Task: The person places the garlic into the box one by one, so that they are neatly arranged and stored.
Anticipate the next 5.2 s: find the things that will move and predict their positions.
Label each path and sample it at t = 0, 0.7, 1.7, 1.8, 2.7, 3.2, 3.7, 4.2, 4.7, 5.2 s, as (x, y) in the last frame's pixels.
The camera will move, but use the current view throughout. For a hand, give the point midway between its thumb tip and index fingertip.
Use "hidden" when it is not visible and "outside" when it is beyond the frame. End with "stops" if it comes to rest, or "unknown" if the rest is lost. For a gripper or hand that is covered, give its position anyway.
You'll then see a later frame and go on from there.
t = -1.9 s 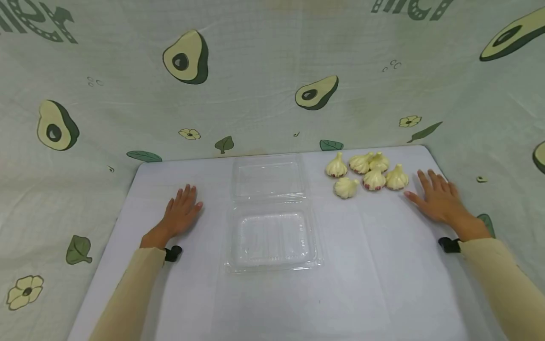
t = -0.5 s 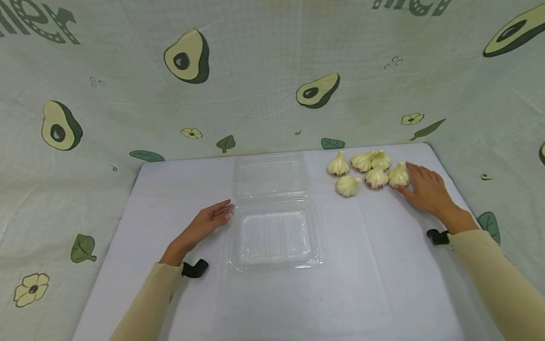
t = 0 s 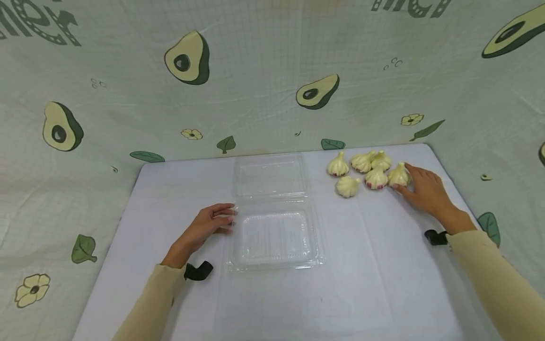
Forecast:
white garlic bulb: (399, 177) (397, 179) (395, 173) (390, 172) (325, 192) (300, 204) (280, 214) (263, 220) (254, 224) (252, 227)
right hand: (406, 175) (406, 179) (401, 176) (395, 175) (330, 194) (301, 207) (279, 218) (262, 225) (254, 229) (251, 231)

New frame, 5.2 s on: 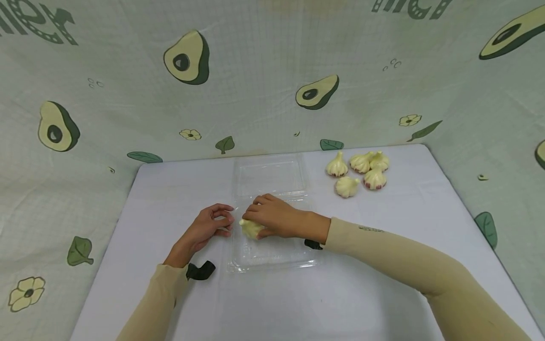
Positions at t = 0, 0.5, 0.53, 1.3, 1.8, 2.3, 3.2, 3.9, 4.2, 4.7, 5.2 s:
right hand: (251, 232) (250, 232) (250, 232) (251, 229) (260, 223) (293, 211) (376, 192) (394, 188) (388, 186) (383, 182) (384, 182)

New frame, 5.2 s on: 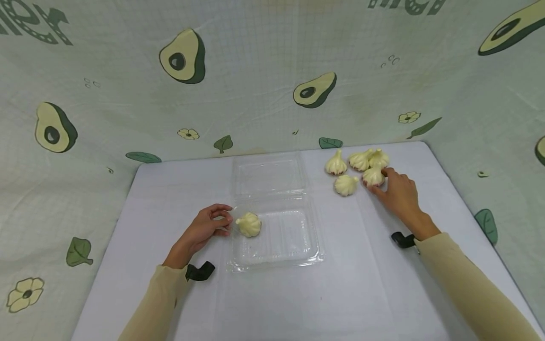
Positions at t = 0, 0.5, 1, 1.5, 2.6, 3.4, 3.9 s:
garlic bulb with purple base: (373, 176) (373, 179) (369, 178) (365, 175) (315, 192) (286, 208) (276, 213)
right hand: (383, 180) (384, 182) (381, 183) (376, 181) (323, 195) (290, 211) (280, 215)

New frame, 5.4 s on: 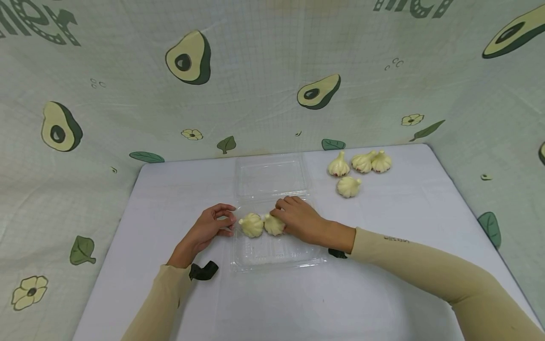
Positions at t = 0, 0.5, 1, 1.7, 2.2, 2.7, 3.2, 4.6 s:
white garlic bulb: (348, 187) (348, 187) (348, 187) (348, 187) (348, 187) (349, 188) (346, 189) (334, 193)
right hand: (279, 225) (281, 223) (291, 214) (351, 191) (363, 189) (357, 189) (353, 191) (339, 196)

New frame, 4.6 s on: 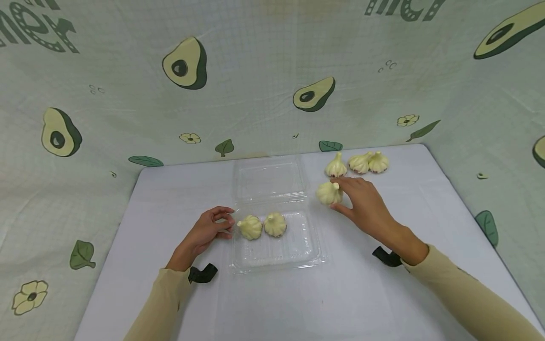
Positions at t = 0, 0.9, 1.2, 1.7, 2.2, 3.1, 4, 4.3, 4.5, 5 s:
white garlic bulb: (330, 193) (299, 214) (296, 219) stops
right hand: (335, 196) (303, 217) (300, 221) (300, 223) (300, 224) (304, 221) (345, 190) (346, 181) (344, 177) (342, 169)

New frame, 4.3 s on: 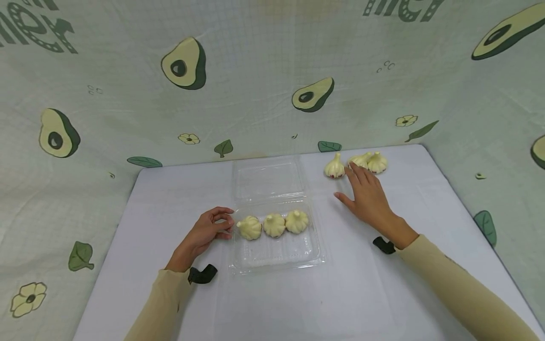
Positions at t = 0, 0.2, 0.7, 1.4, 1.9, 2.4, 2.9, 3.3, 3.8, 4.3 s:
long-stemmed garlic bulb: (335, 168) (335, 168) (335, 168) (332, 171) (328, 171) (327, 173) (321, 178) (305, 192) (281, 217) (262, 234)
right hand: (345, 182) (343, 177) (341, 169) (338, 171) (335, 172) (332, 173) (327, 180) (309, 197) (284, 221) (263, 239)

